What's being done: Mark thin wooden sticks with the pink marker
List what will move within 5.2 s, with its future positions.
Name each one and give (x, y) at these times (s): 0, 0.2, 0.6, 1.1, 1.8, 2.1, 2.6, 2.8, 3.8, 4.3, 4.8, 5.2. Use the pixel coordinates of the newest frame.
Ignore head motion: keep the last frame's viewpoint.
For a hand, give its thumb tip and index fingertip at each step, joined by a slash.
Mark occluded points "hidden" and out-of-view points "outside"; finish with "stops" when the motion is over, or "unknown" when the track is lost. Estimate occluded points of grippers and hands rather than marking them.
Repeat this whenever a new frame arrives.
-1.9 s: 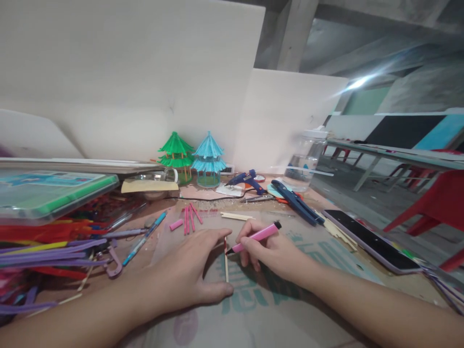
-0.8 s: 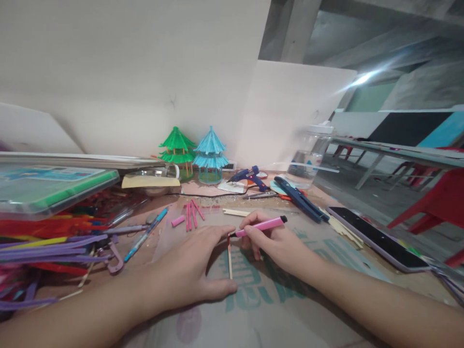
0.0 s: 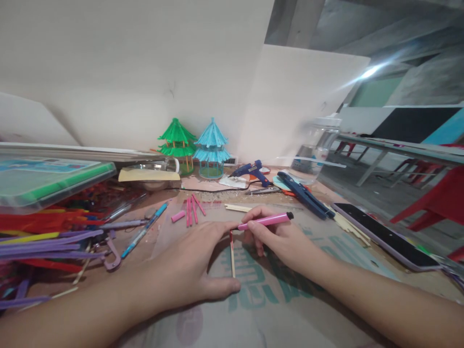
left hand: (235, 284)/(241, 231) (235, 284)/(243, 231) (239, 284)/(243, 228) (240, 284)/(242, 227) (238, 284)/(244, 228) (239, 285)/(247, 231) (235, 282)/(237, 244) (236, 282)/(239, 250) (236, 282)/(237, 251) (235, 281)/(237, 251) (234, 282)/(240, 232) (236, 281)/(237, 233)

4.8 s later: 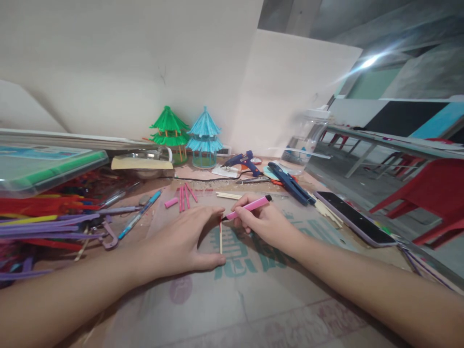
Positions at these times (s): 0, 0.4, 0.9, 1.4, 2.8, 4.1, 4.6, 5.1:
right hand: (233, 210)/(235, 215) (231, 215)/(234, 218) (231, 216)/(235, 219) (230, 220)/(235, 223) (231, 213)/(234, 217) (230, 212)/(233, 216) (229, 218)/(234, 220) (229, 214)/(232, 218)

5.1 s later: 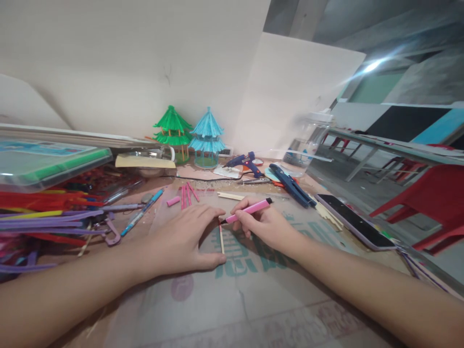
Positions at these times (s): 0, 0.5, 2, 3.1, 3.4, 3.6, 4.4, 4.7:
left hand: (223, 257)/(225, 221) (221, 256)/(224, 222) (221, 256)/(225, 221) (222, 257)/(225, 225) (222, 256)/(223, 224) (223, 256)/(225, 224) (227, 251)/(227, 242) (226, 251)/(228, 244)
right hand: (230, 214)/(234, 217) (235, 210)/(236, 215) (232, 212)/(236, 217) (233, 215)/(236, 219) (231, 218)/(236, 221) (232, 218)/(236, 220) (236, 205)/(237, 207) (235, 205)/(238, 208)

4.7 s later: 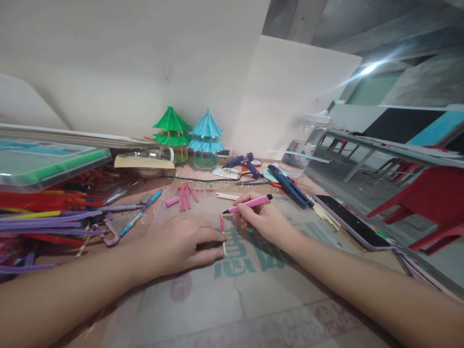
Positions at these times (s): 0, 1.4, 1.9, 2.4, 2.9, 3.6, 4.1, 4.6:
left hand: (224, 251)/(226, 244) (222, 248)/(226, 246) (220, 247)/(226, 245) (221, 246)/(222, 246) (221, 245)/(220, 246) (219, 242)/(217, 247) stops

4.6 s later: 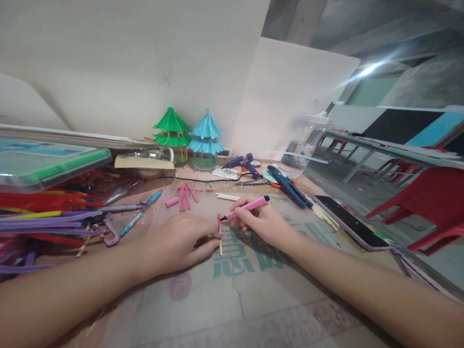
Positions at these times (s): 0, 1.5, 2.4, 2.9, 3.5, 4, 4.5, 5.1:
left hand: (217, 241)/(215, 248) (218, 243)/(210, 252) (218, 244)/(213, 252) (218, 244)/(216, 252) (219, 246)/(219, 251) (218, 247)/(227, 248) (218, 248)/(229, 248) (218, 253)/(228, 252)

